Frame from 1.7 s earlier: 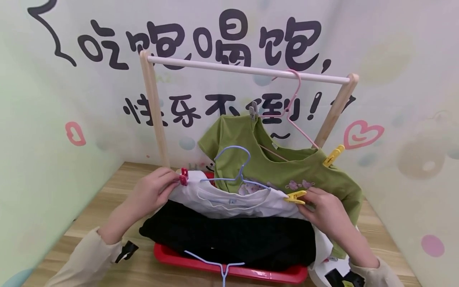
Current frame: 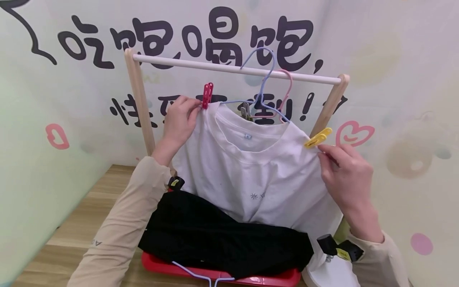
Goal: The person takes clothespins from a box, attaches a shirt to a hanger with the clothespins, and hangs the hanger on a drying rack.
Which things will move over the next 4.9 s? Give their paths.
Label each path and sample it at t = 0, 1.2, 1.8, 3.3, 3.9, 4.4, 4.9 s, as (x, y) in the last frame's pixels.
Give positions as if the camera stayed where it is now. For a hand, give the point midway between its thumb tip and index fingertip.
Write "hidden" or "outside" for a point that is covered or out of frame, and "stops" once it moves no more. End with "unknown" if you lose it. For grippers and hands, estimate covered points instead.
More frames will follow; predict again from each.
blue wire hanger: (259, 99) (253, 112) stops
red clothespin: (207, 95) (207, 108) (212, 107) stops
yellow clothespin: (318, 138) (306, 149) stops
left hand: (200, 105) (194, 127) (176, 184) (152, 241) (148, 247) (155, 251) (157, 245)
right hand: (317, 148) (319, 168) (351, 206) (326, 255) (327, 258) (326, 258) (339, 264)

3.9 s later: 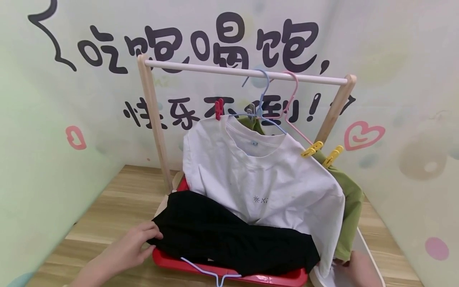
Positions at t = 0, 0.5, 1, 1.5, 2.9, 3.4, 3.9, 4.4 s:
black T-shirt: (235, 241) (235, 241) (236, 240) (236, 241) (235, 240) (229, 243) (252, 241) (243, 243)
light blue wire hanger: (220, 279) (220, 279) (220, 274) (227, 237) (230, 203) (231, 202) (231, 204) (232, 208)
gray clothespin: hidden hidden (346, 264) (349, 262) (276, 225) (226, 224) (189, 218) (176, 216)
left hand: (158, 243) (164, 247) (166, 241) (165, 226) (166, 217) stops
right hand: (335, 260) (334, 260) (347, 266) (348, 264) (279, 222) (227, 222) (189, 215) (172, 214)

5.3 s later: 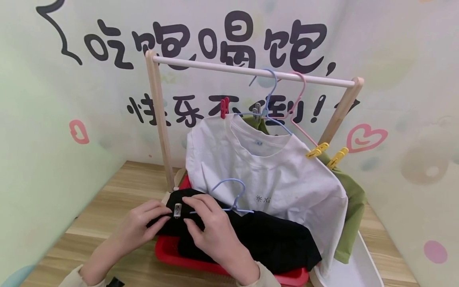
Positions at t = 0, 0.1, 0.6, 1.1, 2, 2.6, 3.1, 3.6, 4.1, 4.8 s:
black T-shirt: (247, 240) (250, 240) (228, 238) (238, 238) stops
pinkish-red clothespin: hidden hidden hidden hidden (323, 263) (323, 263) (326, 264) (326, 266) (335, 255) (303, 223)
right hand: (185, 209) (190, 212) (224, 222) (262, 224) (322, 240) (317, 260) (321, 265) (323, 269) (331, 254) (306, 223)

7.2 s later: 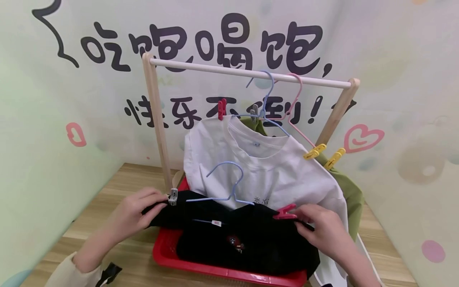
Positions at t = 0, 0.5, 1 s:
black T-shirt: (234, 235) (231, 219) hidden
light blue wire hanger: (233, 194) (234, 164) hidden
gray clothespin: (174, 196) (174, 165) hidden
pinkish-red clothespin: (285, 212) (290, 190) hidden
left hand: (167, 204) (168, 174) unknown
right hand: (293, 220) (300, 201) unknown

